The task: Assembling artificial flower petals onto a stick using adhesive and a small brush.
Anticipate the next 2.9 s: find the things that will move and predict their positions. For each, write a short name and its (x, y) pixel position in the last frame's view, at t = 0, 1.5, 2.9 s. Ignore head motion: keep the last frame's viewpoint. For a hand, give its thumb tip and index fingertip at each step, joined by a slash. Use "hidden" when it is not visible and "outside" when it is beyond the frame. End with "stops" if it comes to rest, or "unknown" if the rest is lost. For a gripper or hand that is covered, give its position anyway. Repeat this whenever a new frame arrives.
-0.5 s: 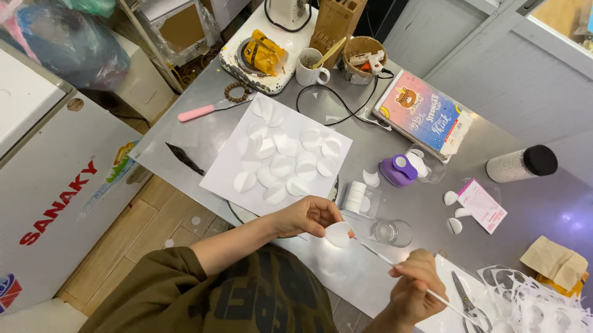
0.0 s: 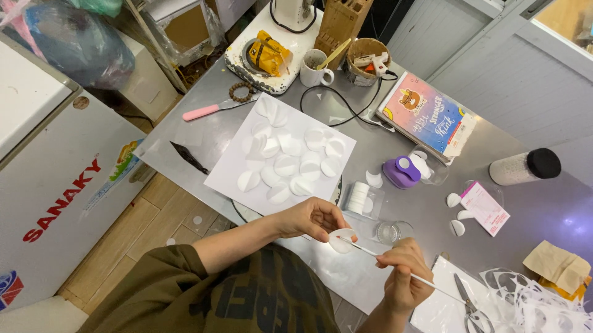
round white paper petal: (341, 240) (322, 217) (337, 211)
small white-handled brush: (404, 271) (362, 221) (374, 239)
left hand: (326, 242)/(341, 230) (309, 230)/(317, 200) (333, 211)/(340, 198)
right hand: (402, 269)/(382, 257) (316, 231)/(345, 223) (325, 227)/(347, 226)

